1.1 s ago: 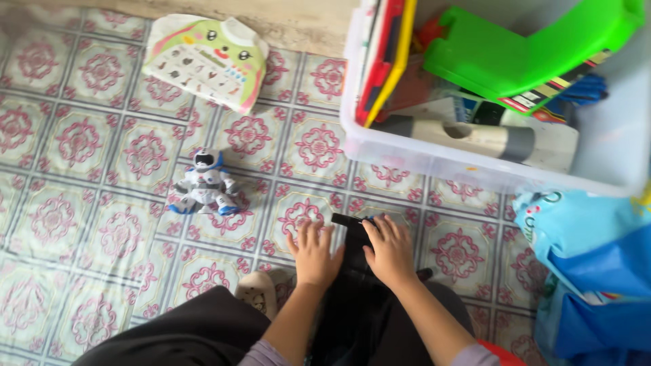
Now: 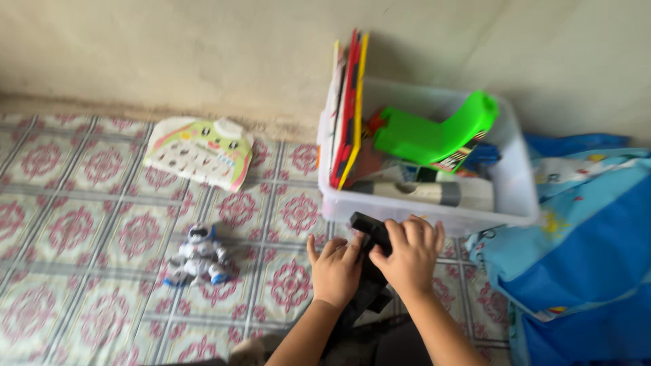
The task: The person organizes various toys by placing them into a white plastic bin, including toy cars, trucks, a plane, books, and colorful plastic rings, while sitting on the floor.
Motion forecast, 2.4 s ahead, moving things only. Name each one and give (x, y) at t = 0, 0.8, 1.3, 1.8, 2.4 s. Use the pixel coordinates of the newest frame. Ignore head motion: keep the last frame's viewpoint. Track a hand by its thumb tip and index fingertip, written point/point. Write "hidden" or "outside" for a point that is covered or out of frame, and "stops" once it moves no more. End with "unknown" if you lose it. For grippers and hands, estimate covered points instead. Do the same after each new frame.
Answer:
long black plastic toy piece: (364, 285) (449, 190) (399, 152) (396, 162) (396, 162)
left hand: (361, 255)/(360, 232) (446, 168)/(458, 151) (395, 159)/(397, 138) (408, 234)/(401, 203) (433, 251)/(418, 232)
right hand: (378, 243)/(390, 222) (553, 195)/(580, 189) (459, 171)/(500, 160) (436, 212)/(438, 204) (472, 208)/(470, 207)

